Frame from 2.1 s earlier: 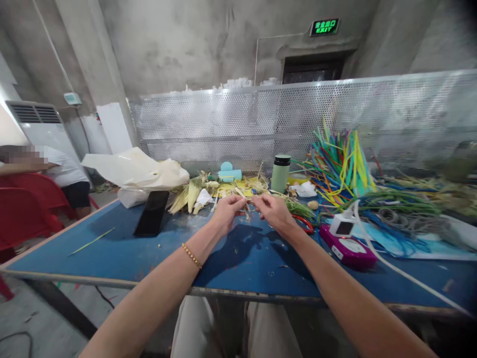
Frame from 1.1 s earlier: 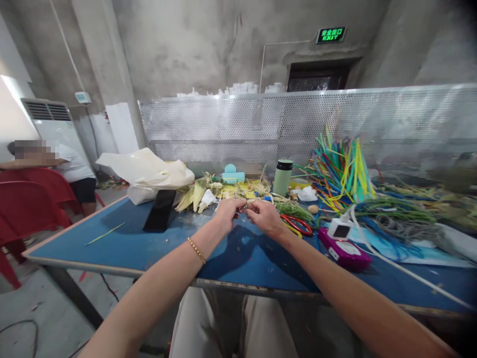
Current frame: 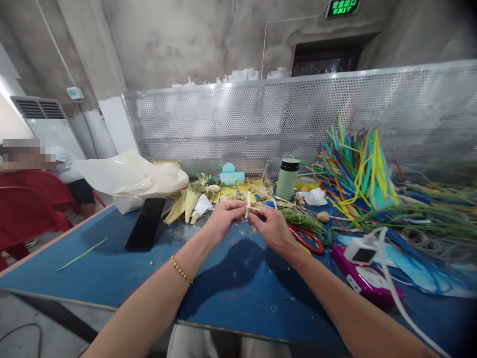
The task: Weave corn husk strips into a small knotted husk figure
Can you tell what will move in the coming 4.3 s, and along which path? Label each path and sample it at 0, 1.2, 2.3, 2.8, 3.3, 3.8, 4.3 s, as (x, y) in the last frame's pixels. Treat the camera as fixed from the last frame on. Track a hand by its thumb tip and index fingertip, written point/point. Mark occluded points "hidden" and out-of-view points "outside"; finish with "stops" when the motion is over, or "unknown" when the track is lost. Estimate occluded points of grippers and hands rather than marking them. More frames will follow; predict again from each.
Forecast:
small knotted corn husk figure: (248, 207) (248, 206) (247, 206) (256, 211) (260, 218) (260, 215) (252, 206)
left hand: (250, 211)/(251, 210) (254, 212)/(252, 216) (251, 208)/(248, 217) (257, 219)/(260, 217) (260, 223)/(259, 223) (260, 222)/(260, 221) (254, 211)/(256, 209)
right hand: (247, 214)/(246, 220) (251, 212)/(254, 220) (252, 214)/(250, 222) (257, 204)/(257, 211) (260, 206)/(264, 212) (259, 204)/(262, 212) (256, 208)/(259, 213)

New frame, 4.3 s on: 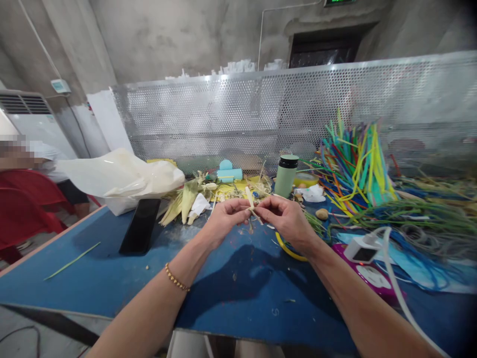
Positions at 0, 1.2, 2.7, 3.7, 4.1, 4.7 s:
small knotted corn husk figure: (251, 207) (246, 211) (253, 219) (253, 216) (253, 218) (255, 214)
left hand: (254, 212)/(256, 209) (254, 212)/(252, 219) (244, 222)/(246, 225) (245, 222)/(250, 226) (244, 224)/(250, 226) (256, 222)/(260, 216)
right hand: (256, 209)/(258, 214) (254, 214)/(256, 219) (254, 222)/(259, 225) (259, 219)/(257, 219) (258, 220)/(258, 221) (254, 209)/(256, 217)

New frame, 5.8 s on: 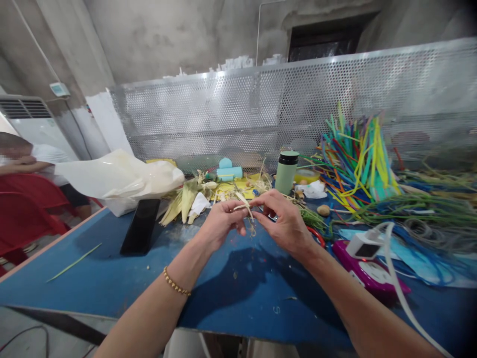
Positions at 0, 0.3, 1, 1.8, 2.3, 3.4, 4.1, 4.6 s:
small knotted corn husk figure: (248, 209) (248, 208) (249, 208) (253, 209) (245, 205) (238, 205) (242, 209) (243, 213)
left hand: (252, 213)/(251, 213) (254, 214)/(255, 214) (255, 214)/(257, 219) (257, 218)/(259, 219) (249, 208)/(251, 209) (241, 201)/(234, 207) (245, 206)/(240, 211) (247, 209)/(242, 213)
right hand: (255, 212)/(250, 207) (256, 208)/(252, 208) (257, 211)/(254, 214) (255, 208)/(257, 213) (262, 196)/(257, 209) (250, 206)/(246, 217) (246, 215)/(247, 218) (241, 215)/(243, 228)

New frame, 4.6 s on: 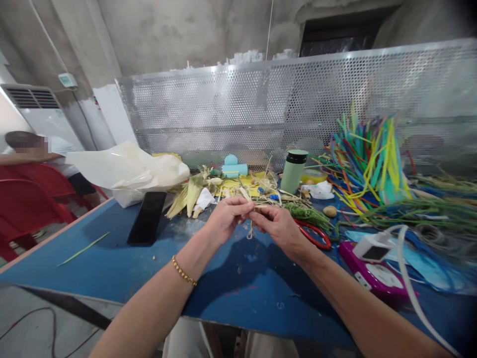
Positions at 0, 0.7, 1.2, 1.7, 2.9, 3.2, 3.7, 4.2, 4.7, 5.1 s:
small knotted corn husk figure: (250, 210) (251, 210) (250, 208) (263, 204) (260, 214) (261, 212) (261, 216) stops
left hand: (255, 206)/(249, 209) (260, 208)/(252, 215) (263, 211)/(254, 218) (266, 214)/(264, 211) (266, 217)/(262, 223) (265, 220)/(262, 220) (264, 221)/(262, 222) (267, 214)/(263, 223) (269, 218)/(262, 225) (264, 216)/(257, 224)
right hand: (248, 212)/(250, 224) (259, 207)/(259, 212) (257, 207)/(258, 213) (262, 200)/(266, 207) (260, 208)/(263, 212) (261, 206)/(264, 211) (262, 205)/(265, 210) stops

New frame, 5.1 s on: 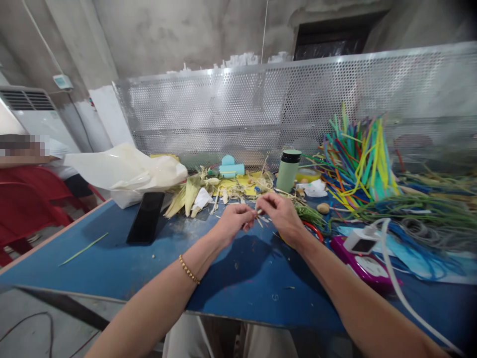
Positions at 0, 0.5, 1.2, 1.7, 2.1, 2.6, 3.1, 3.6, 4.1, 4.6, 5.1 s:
small knotted corn husk figure: (258, 213) (253, 202) (249, 198) (258, 195) (263, 197) (260, 197) (258, 198) (255, 201) (250, 203) (253, 205) (244, 203)
left hand: (259, 213)/(253, 220) (257, 208)/(251, 211) (252, 205)/(249, 210) (258, 207)/(257, 213) (263, 209)/(259, 217) (260, 210)/(260, 215) (260, 209)/(260, 217) (256, 212)/(256, 219) (257, 206)/(254, 216) (255, 211)/(253, 223) (248, 207)/(248, 209)

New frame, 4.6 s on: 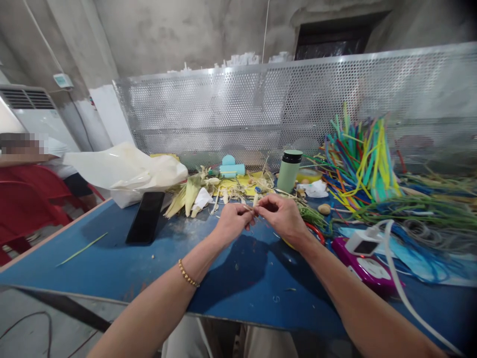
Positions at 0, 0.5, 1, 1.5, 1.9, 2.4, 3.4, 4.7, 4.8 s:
small knotted corn husk figure: (254, 206) (245, 204) (247, 206) (253, 204) (263, 201) (264, 201) (252, 218) (238, 206) (232, 199)
left hand: (256, 212)/(254, 224) (249, 208)/(250, 210) (252, 208)/(249, 208) (260, 211)/(260, 214) (266, 217)/(265, 219) (264, 213)/(269, 214) (260, 217)/(257, 222) (240, 197)/(234, 199) (235, 193)/(230, 195)
right hand: (255, 207)/(257, 210) (252, 202)/(255, 213) (256, 207)/(255, 213) (253, 205)/(255, 212) (261, 198)/(264, 206) (261, 198)/(267, 207) (252, 208)/(258, 215) (246, 232)/(243, 236) (243, 240)/(238, 243)

